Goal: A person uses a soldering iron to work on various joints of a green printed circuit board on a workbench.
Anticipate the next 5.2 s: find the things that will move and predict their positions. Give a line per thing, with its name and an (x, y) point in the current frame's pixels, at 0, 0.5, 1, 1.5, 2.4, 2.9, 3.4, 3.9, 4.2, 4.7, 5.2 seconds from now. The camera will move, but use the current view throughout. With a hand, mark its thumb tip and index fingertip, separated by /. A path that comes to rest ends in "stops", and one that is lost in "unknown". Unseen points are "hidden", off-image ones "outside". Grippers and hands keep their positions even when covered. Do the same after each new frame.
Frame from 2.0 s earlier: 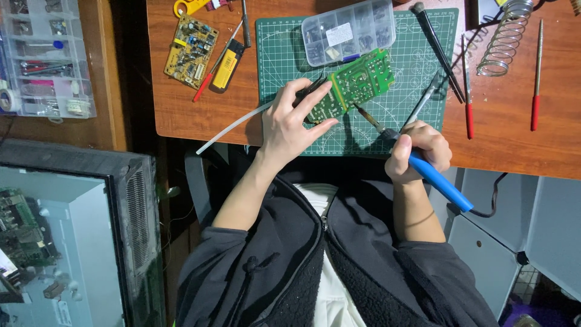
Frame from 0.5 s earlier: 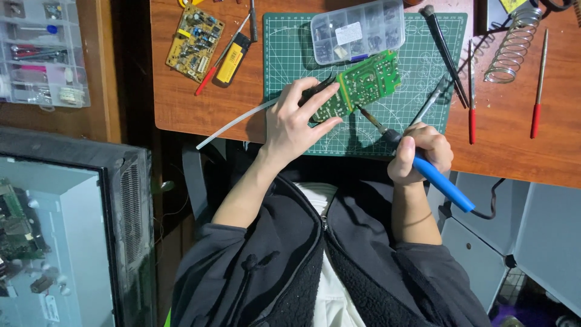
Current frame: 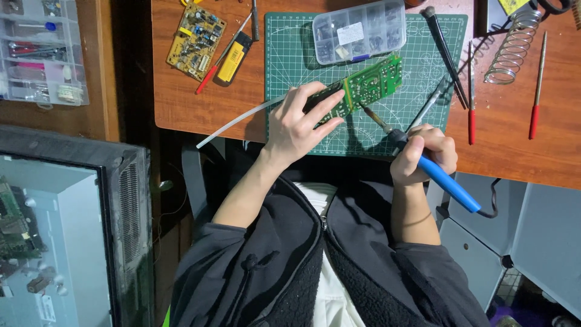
blue-handled soldering iron: (420, 158) (414, 160) (421, 157) (424, 156) (424, 160) (420, 156) (420, 159) (416, 160) (419, 162) (423, 161) (444, 168)
left hand: (341, 116)/(343, 94) (341, 113)/(341, 92) (341, 113)/(341, 92) (341, 114)/(341, 93) (339, 113)/(338, 89) (340, 112)/(338, 89) (340, 113)/(339, 92) (340, 113)/(338, 91) (342, 111)/(337, 86) (346, 117)/(335, 83) (343, 118)/(337, 87)
right hand: (418, 134)/(416, 145) (410, 135)/(410, 146) (420, 131)/(417, 141) (427, 130)/(421, 142) (427, 136)/(422, 147) (420, 131)/(416, 142) (419, 134)/(416, 145) (410, 135)/(407, 146) (417, 139)/(414, 149) (424, 141)/(422, 149) (447, 149)/(441, 155)

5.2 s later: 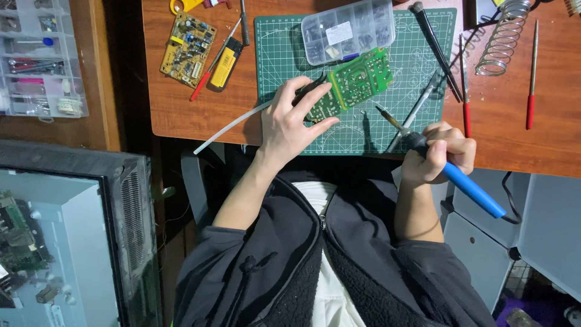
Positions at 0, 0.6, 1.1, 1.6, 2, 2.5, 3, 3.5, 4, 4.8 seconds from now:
blue-handled soldering iron: (440, 163) (439, 155) (411, 158) (415, 154) stops
right hand: (442, 142)/(437, 149) (440, 134)/(443, 150) (406, 136)/(404, 142) (413, 129)/(412, 141) (415, 126)/(413, 138) (422, 132)/(420, 141) (419, 126)/(418, 137) (420, 127)/(418, 138) stops

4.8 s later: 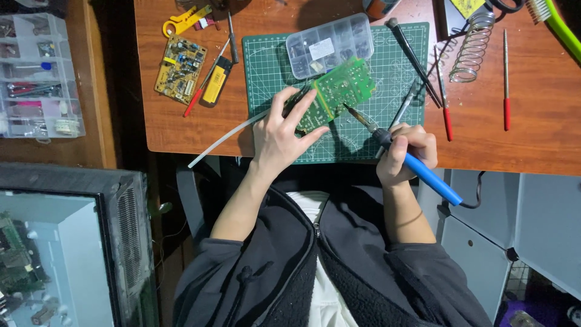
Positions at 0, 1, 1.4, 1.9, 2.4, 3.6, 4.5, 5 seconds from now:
right hand: (402, 136)/(401, 145) (390, 135)/(390, 145) (389, 139)/(388, 147) (388, 135)/(386, 144) (393, 130)/(393, 140) (393, 135)/(394, 144) stops

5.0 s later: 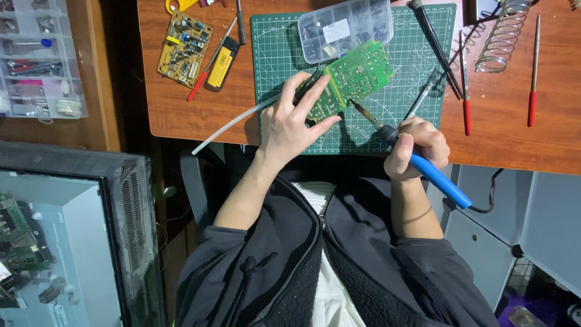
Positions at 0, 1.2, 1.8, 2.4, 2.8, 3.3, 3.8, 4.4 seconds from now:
left hand: (339, 117)/(326, 80) (338, 118)/(327, 80) (337, 119)/(328, 82) (338, 122)/(330, 88) stops
right hand: (407, 133)/(406, 142) (407, 132)/(405, 141) (411, 132)/(409, 141) (409, 124)/(408, 136) (413, 122)/(412, 137) (412, 119)/(411, 134) (410, 125)/(411, 139) (405, 133)/(404, 143)

